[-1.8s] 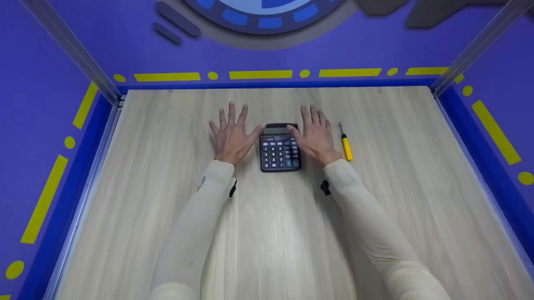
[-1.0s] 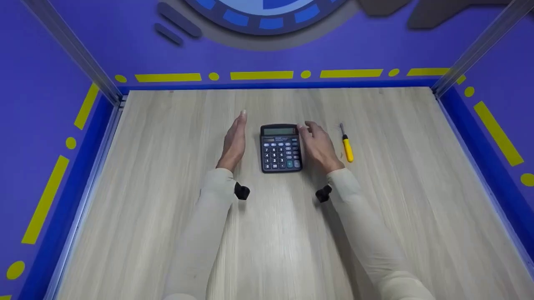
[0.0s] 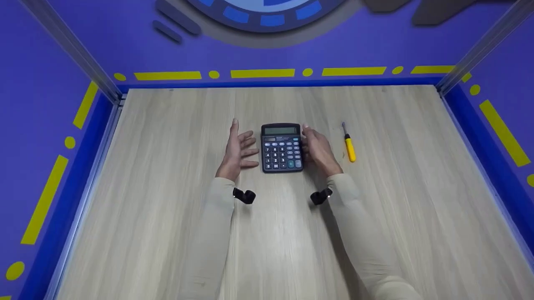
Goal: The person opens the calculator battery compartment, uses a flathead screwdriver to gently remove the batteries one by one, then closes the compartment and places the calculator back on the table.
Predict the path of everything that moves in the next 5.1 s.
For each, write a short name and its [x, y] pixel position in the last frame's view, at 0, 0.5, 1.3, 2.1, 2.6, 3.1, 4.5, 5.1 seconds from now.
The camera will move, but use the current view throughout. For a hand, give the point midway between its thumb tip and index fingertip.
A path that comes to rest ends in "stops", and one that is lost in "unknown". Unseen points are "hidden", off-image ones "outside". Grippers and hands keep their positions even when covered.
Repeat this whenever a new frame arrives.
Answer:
left hand: [248, 131] [251, 133] [255, 137] [259, 136] [258, 135] [259, 131] [265, 130] [264, 131]

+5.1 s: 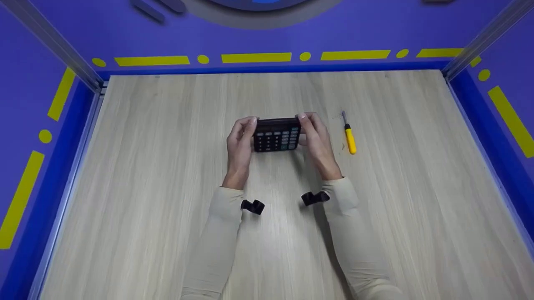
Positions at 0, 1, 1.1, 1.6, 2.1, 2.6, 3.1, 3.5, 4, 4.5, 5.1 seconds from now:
left hand: [258, 123] [259, 132] [259, 132] [261, 129] [262, 127] [262, 131] [267, 139] [265, 136] [261, 137] stops
right hand: [302, 119] [302, 124] [301, 124] [301, 124] [301, 124] [300, 125] [300, 126] [299, 131] [300, 137] [299, 138] [298, 141]

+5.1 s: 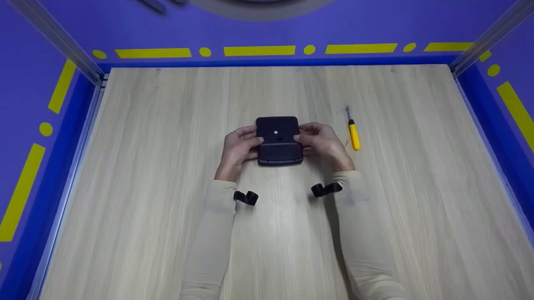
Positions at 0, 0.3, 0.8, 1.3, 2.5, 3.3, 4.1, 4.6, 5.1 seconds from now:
left hand: [262, 136] [262, 138] [263, 138] [264, 137] [271, 144] stops
right hand: [300, 137] [300, 137] [299, 138] [300, 134] [282, 143] stops

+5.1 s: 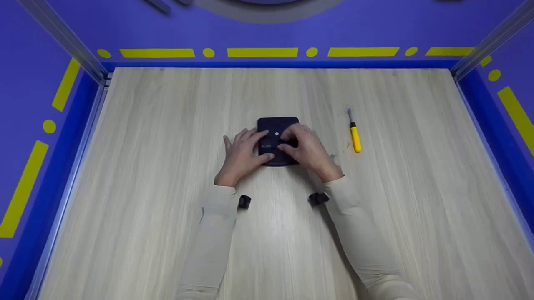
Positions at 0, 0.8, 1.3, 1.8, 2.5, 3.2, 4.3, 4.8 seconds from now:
black battery cover: [282, 142] [282, 144] [290, 140] [301, 137] [312, 136] [313, 140] stops
right hand: [284, 146] [285, 144] [293, 138] [306, 134] [318, 135] [318, 139] [317, 138] [313, 136]

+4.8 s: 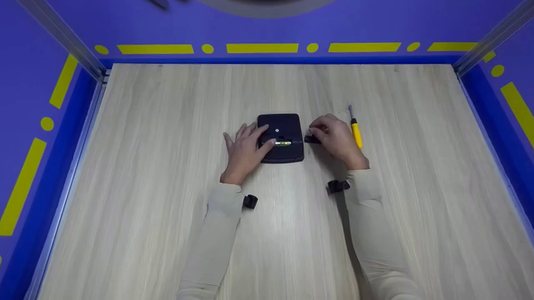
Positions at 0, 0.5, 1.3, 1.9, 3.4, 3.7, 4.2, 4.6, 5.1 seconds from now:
yellow-handled screwdriver: [355, 128] [355, 128] [355, 128] [355, 128] [356, 128] [358, 125] [365, 116] [370, 111] [365, 109]
right hand: [314, 133] [318, 131] [336, 125] [352, 125] [361, 145] [363, 139] [371, 121] [373, 112] [370, 102]

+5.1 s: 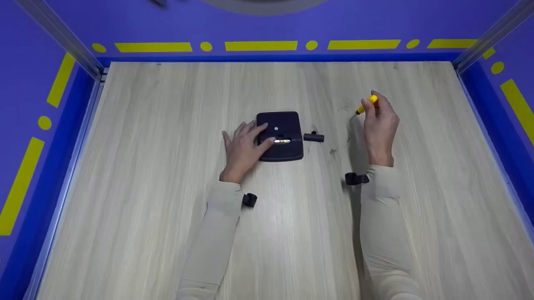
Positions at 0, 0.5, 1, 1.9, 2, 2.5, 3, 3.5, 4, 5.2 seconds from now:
yellow-handled screwdriver: [365, 107] [358, 110] [356, 110] [344, 109] [342, 109] [328, 110] [319, 112] [309, 117] [305, 120] [309, 124]
right hand: [370, 100] [362, 100] [361, 101] [352, 100] [350, 100] [338, 101] [329, 103] [318, 109] [312, 112] [318, 119]

